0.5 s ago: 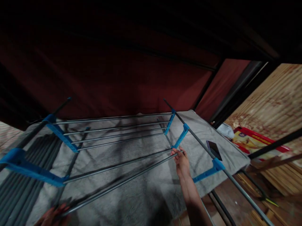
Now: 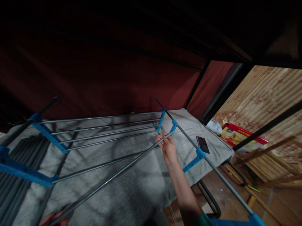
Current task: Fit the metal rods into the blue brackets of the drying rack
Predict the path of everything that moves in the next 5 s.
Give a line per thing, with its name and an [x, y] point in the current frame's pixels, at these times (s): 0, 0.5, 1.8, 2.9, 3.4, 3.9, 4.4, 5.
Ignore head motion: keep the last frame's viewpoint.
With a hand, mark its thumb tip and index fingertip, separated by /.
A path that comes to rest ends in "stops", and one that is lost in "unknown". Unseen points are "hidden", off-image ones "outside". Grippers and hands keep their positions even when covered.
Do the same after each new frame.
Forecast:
gray metal rod: [120, 172] [133, 158] [137, 155] [143, 139] [140, 142] [128, 139] [112, 138] [115, 153]
right hand: [163, 134]/[165, 134] [150, 141]/[152, 139] [134, 153]/[136, 150] [129, 178]/[130, 168] [140, 179]/[139, 171] [142, 186]/[143, 178] [149, 179]/[147, 175] [164, 170]/[165, 168]

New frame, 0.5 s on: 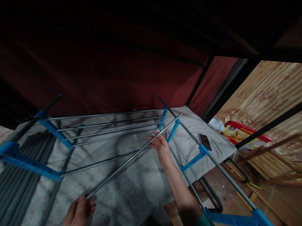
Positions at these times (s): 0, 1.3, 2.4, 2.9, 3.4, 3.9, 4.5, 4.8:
gray metal rod: [137, 154] [140, 151] [146, 135] [143, 139] [131, 136] [115, 134] [119, 149] [119, 157]
left hand: [88, 193]/[88, 200] [105, 203]/[106, 204] [132, 194]/[133, 195] [127, 172]/[130, 168] [140, 160]/[138, 156] [136, 151]/[132, 150] [123, 149]/[121, 149] [115, 155]/[115, 157]
right hand: [153, 137]/[155, 135] [137, 149]/[139, 146] [133, 173]/[134, 163] [143, 174]/[143, 166] [145, 181]/[146, 173] [152, 174]/[150, 171] [167, 167]/[167, 164] [169, 166]/[170, 162]

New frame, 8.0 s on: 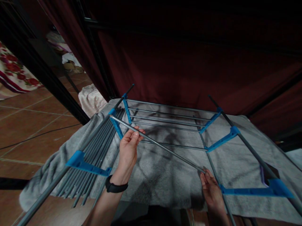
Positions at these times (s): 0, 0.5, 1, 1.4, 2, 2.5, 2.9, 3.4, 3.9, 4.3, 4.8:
gray metal rod: [157, 144] [155, 143] [152, 141] [148, 137] [143, 133] [140, 130] [138, 127] [135, 123] [136, 113] [139, 103] [149, 89]
left hand: [140, 131]/[138, 129] [142, 132]/[139, 130] [145, 133]/[142, 130] [149, 135]/[146, 131] [151, 137]/[149, 133] [154, 140]/[152, 135] [157, 142]/[154, 138] [160, 146]/[157, 141] [164, 153]/[162, 148] [167, 159]/[165, 154] [165, 166]/[164, 161]
right hand: [206, 174]/[206, 171] [205, 175]/[204, 171] [203, 174]/[203, 171] [197, 173]/[196, 171] [191, 172]/[189, 173] [187, 172]/[185, 177] [184, 171]/[182, 177] [179, 169]/[176, 173] [171, 172]/[169, 169] [166, 169]/[165, 167] [160, 171]/[160, 167]

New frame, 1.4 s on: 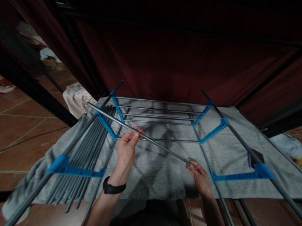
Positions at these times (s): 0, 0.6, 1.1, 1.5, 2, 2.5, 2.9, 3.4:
gray metal rod: [141, 134] [136, 131] [132, 128] [129, 126] [126, 121] [127, 110] [129, 100] [139, 85]
left hand: [141, 133]/[138, 129] [143, 135]/[141, 131] [147, 137]/[144, 133] [150, 139]/[147, 135] [153, 143]/[151, 138] [158, 149]/[156, 144] [161, 155]/[159, 150] [160, 161]/[159, 157]
right hand: [191, 165]/[191, 163] [185, 165]/[184, 166] [181, 165]/[180, 170] [179, 164]/[177, 171] [173, 163]/[171, 168] [166, 167]/[165, 164] [161, 165]/[160, 163] [155, 167]/[155, 163]

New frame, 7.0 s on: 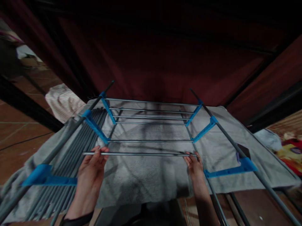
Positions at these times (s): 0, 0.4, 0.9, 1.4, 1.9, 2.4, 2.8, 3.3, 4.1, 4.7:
gray metal rod: [141, 154] [144, 153] [143, 147] [137, 143] [134, 143] [132, 142] [134, 140] [132, 138] [114, 129] [116, 127]
left hand: [100, 149]/[99, 149] [110, 145]/[108, 143] [121, 141]/[118, 137] [123, 139]/[120, 135] [124, 139]/[120, 136] [126, 139]/[123, 136] [135, 139]/[130, 136] [139, 139]/[133, 136] [146, 142]/[141, 138] [153, 146]/[148, 141]
right hand: [190, 155]/[195, 153] [191, 159]/[194, 156] [190, 160]/[192, 157] [188, 159]/[189, 157] [184, 160]/[185, 155] [181, 160]/[181, 157] [180, 160]/[181, 157] [180, 160]/[180, 155] [177, 161]/[174, 159] [175, 162]/[171, 158]

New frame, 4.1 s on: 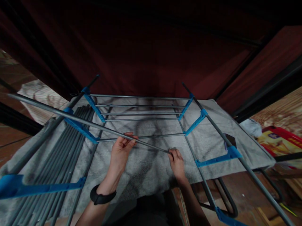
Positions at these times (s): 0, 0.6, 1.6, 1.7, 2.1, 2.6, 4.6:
gray metal rod: [101, 128] [104, 126] [101, 106] [101, 104] [110, 88] [124, 84] [142, 147]
left hand: [137, 139]/[132, 135] [145, 142]/[140, 137] [148, 149]/[145, 144] [149, 149]/[146, 144] [150, 155]/[150, 150] [147, 156]/[148, 154] unknown
right hand: [170, 154]/[168, 153] [168, 156]/[164, 152] [156, 158]/[151, 157] [156, 158]/[151, 157] [149, 159]/[149, 158] [149, 160]/[149, 157] [176, 134]/[176, 138]

